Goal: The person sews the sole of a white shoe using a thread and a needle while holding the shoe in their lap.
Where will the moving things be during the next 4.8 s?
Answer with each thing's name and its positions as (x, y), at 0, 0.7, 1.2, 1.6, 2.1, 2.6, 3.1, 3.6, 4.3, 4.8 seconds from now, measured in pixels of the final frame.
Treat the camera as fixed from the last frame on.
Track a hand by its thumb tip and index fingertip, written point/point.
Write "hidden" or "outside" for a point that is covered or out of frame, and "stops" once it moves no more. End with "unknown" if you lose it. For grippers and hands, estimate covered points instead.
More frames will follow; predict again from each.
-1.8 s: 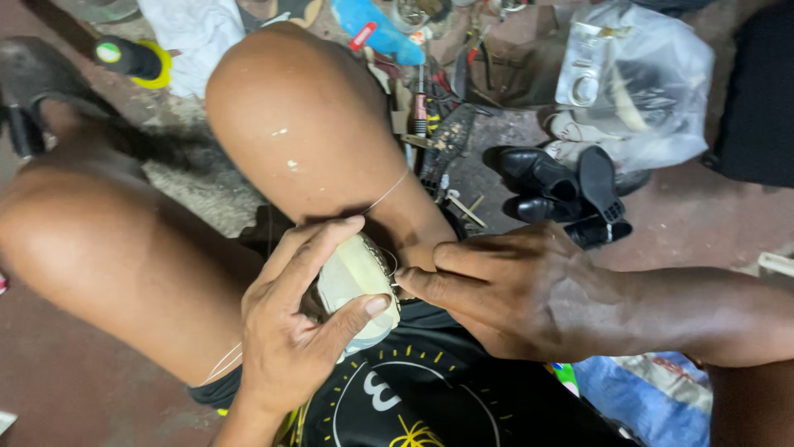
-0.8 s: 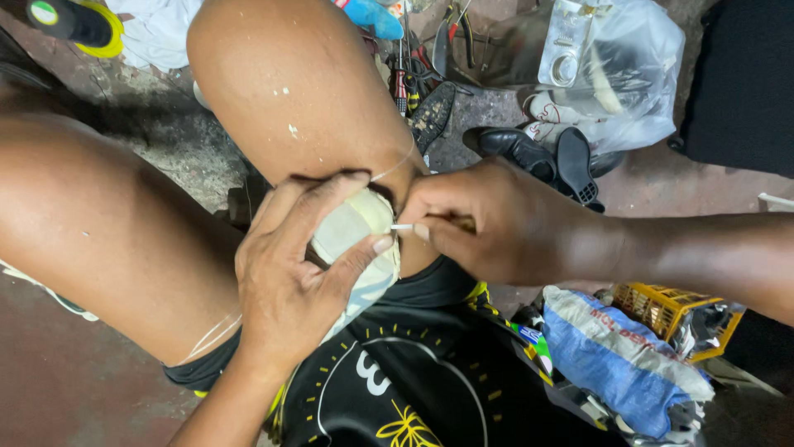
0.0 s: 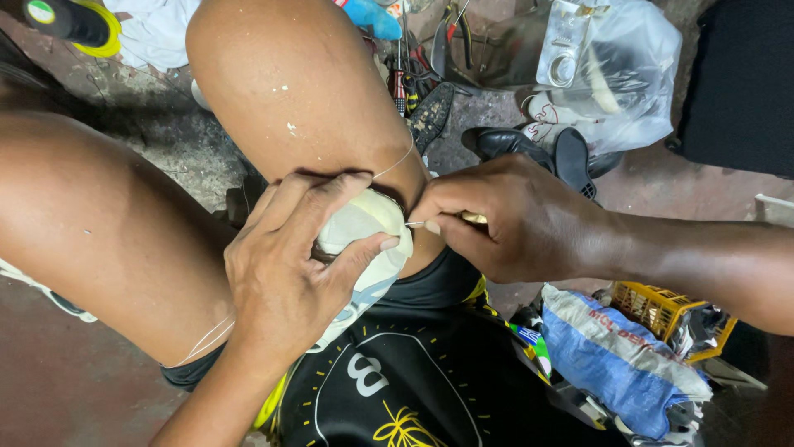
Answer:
white sneaker with blue insole: (363, 255) (364, 253) (351, 268) (322, 228) (320, 239) (316, 237) (300, 223) (293, 213) (294, 245) (287, 251)
brass-handled sewing awl: (453, 220) (413, 223) (423, 173) (432, 127) (433, 129) (434, 133) (435, 137) (423, 111) (401, 153) (380, 180)
white sewing thread: (397, 163) (397, 163) (397, 163) (183, 353) (187, 362) (192, 373) (271, 290) hidden hidden hidden
left hand: (392, 239)/(357, 178) (393, 238)/(361, 164) (300, 323)/(307, 308) (306, 316)/(312, 311) (271, 343)/(211, 283) (195, 400)/(181, 383) (288, 290)/(272, 286) (237, 327)/(252, 318) (293, 275)/(297, 249) (267, 267)/(272, 241)
right hand: (438, 224)/(423, 220) (427, 223)/(428, 219) (440, 240)/(427, 234) (382, 346)/(390, 264) (358, 250)/(387, 249) (355, 241)/(385, 248) (325, 261)/(355, 267) (324, 254)/(354, 262) (424, 165)/(403, 143) (430, 179)/(389, 176)

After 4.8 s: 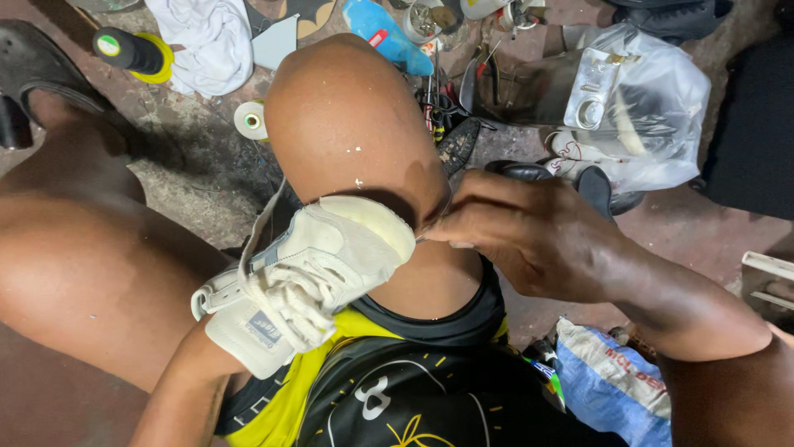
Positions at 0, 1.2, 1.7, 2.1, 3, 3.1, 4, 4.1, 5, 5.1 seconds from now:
white sneaker with blue insole: (308, 276) (335, 283) (333, 283) (331, 288) (329, 284) (326, 285) (310, 292) (307, 295) (422, 248) (422, 248)
brass-handled sewing awl: (422, 232) hidden (450, 255) hidden hidden hidden (433, 247) (439, 239) (452, 250) (437, 257)
white sewing thread: hidden hidden (441, 223) (441, 223) (441, 223) (441, 223) (454, 222) (449, 229) (518, 248) (505, 256)
left hand: (287, 290)/(295, 265) (312, 288)/(322, 263) (311, 288)/(322, 264) (316, 295)/(328, 270) (316, 291)/(328, 264) (314, 291)/(327, 264) (256, 333)/(268, 304) (252, 341)/(265, 310) (433, 291)/(451, 282) (447, 297)/(459, 282)
right hand: (469, 235)/(433, 231) (438, 279)/(475, 246) (467, 263)/(463, 246) (469, 254)/(449, 252) (480, 264)/(442, 247) (478, 264)/(443, 247) (440, 256)/(499, 219) (450, 244)/(507, 209) (466, 273)/(456, 240) (447, 265)/(445, 250)

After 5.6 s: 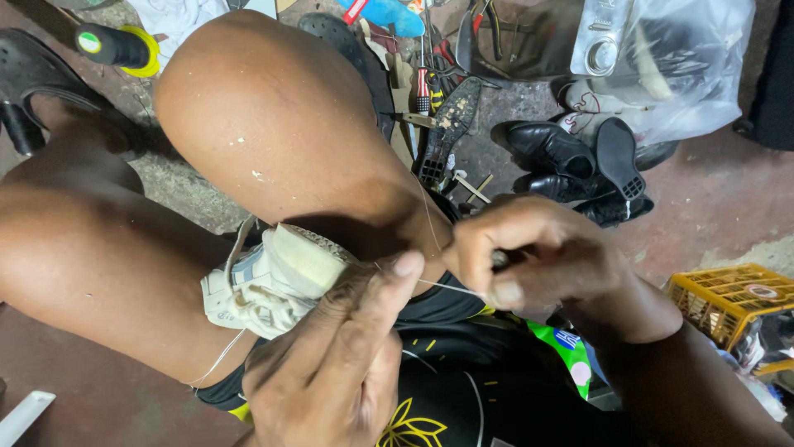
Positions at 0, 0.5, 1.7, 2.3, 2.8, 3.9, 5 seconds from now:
white sneaker with blue insole: (275, 283) (275, 283) (275, 283) (285, 296) (245, 310) (266, 309) (307, 282)
brass-handled sewing awl: (499, 258) hidden (445, 255) (440, 191) (404, 216) (413, 217) (377, 236)
white sewing thread: (447, 287) (432, 282) (402, 268) (222, 400) (227, 386) (189, 358) (199, 337)
left hand: (367, 302)/(389, 264) (420, 299)/(416, 227) (219, 355)/(132, 342) (220, 407)/(230, 404) (229, 392)/(216, 424) (284, 340)/(267, 361) (244, 345)/(248, 380)
right hand: (495, 296)/(499, 296) (420, 273)/(428, 256) (427, 314)/(395, 227) (411, 235)/(408, 169) (364, 265)/(351, 198) (376, 260)/(363, 188) (349, 298)/(322, 198)

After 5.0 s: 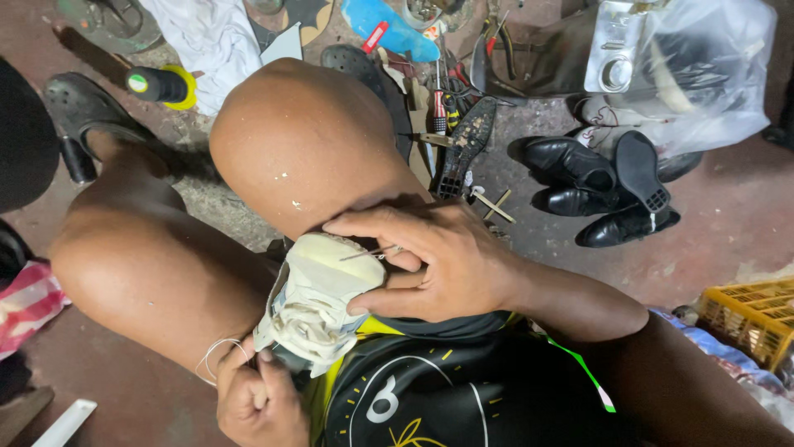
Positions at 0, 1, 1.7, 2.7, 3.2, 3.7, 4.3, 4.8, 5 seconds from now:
white sneaker with blue insole: (320, 298) (320, 301) (337, 282) (307, 345) (301, 338) (308, 327) (354, 312) (353, 303) (354, 300)
brass-handled sewing awl: (387, 251) (375, 235) (365, 222) (286, 348) (280, 353) (314, 332) (395, 312) (416, 286) (413, 285)
white sewing thread: (226, 348) (226, 357) (211, 401) (373, 254) (366, 257) (374, 254) (397, 247) stops
left hand: (267, 355)/(271, 389) (270, 378)/(277, 371) (382, 289)/(281, 217) (254, 409)/(286, 229) (265, 406)/(277, 230) (283, 370)/(275, 230) (378, 330)/(335, 249) (379, 311)/(343, 241) (375, 306)/(340, 238)
right hand: (361, 310)/(334, 218) (346, 295)/(330, 222) (395, 246)/(367, 220) (360, 341)/(295, 344) (355, 353)/(288, 349) (379, 338)/(321, 327) (442, 318)/(403, 306) (442, 290)/(417, 284) (435, 290)/(410, 281)

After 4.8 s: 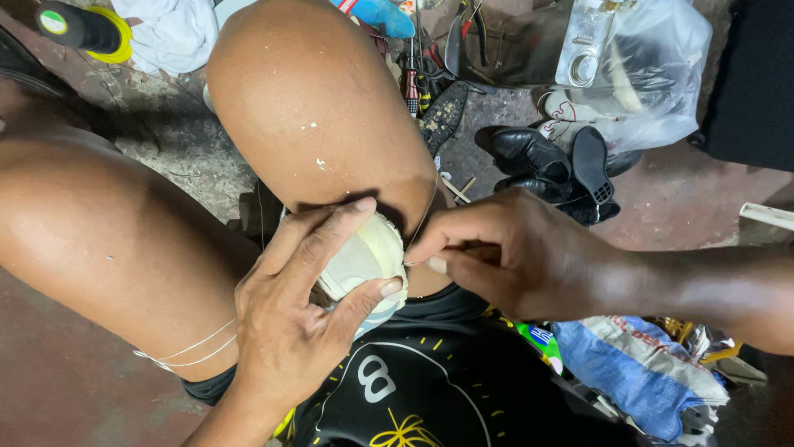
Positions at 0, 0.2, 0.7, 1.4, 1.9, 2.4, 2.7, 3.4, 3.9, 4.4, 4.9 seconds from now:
white sneaker with blue insole: (363, 273) (364, 270) (345, 284) (377, 263) (373, 262) (354, 299) (367, 274) (351, 283) (334, 275) (337, 254) (335, 266)
brass-handled sewing awl: (422, 261) (422, 258) (416, 285) (430, 254) (416, 249) (467, 231) (470, 217) hidden hidden hidden hidden
white sewing thread: (428, 209) (428, 209) (428, 209) (428, 209) (428, 209) (428, 209) (168, 378) (220, 399) (203, 379) (183, 375) (181, 384)
left hand: (391, 282)/(363, 203) (387, 277)/(359, 200) (373, 315)/(350, 209) (404, 277)/(363, 197) (400, 272)/(359, 191) (290, 350)/(246, 304) (300, 334)/(276, 339) (238, 387)/(221, 385) (323, 308)/(299, 291) (306, 313)/(305, 267) (284, 324)/(236, 311)
right hand: (449, 265)/(422, 259) (447, 262)/(419, 254) (473, 305)/(436, 274) (450, 259)/(439, 257) (439, 248)/(436, 248) (395, 402)/(383, 352) (334, 371)/(338, 346) (386, 279)/(390, 277) (355, 277)/(362, 274) (350, 266)/(363, 264) (355, 264)/(376, 263)

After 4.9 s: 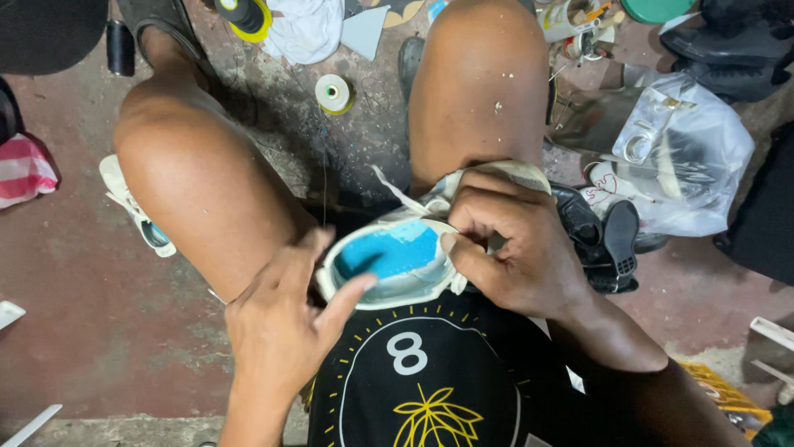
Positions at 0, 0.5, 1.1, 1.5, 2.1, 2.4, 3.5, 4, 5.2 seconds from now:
white sneaker with blue insole: (432, 238) (423, 238) (432, 230) (418, 223) (382, 258) (375, 258) (368, 260) (369, 266) (439, 230)
brass-handled sewing awl: hidden (550, 203) (557, 201) (537, 198) (528, 232) (487, 232) hidden (487, 237) (556, 236)
white sewing thread: (290, 297) (297, 304) (272, 299) (240, 312) (236, 309) (230, 313) (231, 318) (463, 233) (448, 244)
left hand: (356, 283)/(320, 259) (281, 305)/(269, 293) (370, 305)/(365, 300) (359, 285)/(364, 275) (368, 292)/(372, 272) (371, 291)/(377, 278) (363, 285)/(369, 272) (339, 295)/(349, 277) (499, 273)/(520, 250)
right hand: (448, 241)/(470, 243) (434, 255)/(453, 258) (434, 249)/(449, 247) (404, 281)/(415, 268) (522, 241)/(506, 228) (521, 242)/(503, 229) (500, 252)/(495, 235) (480, 252)/(534, 222) (528, 285)/(518, 229)

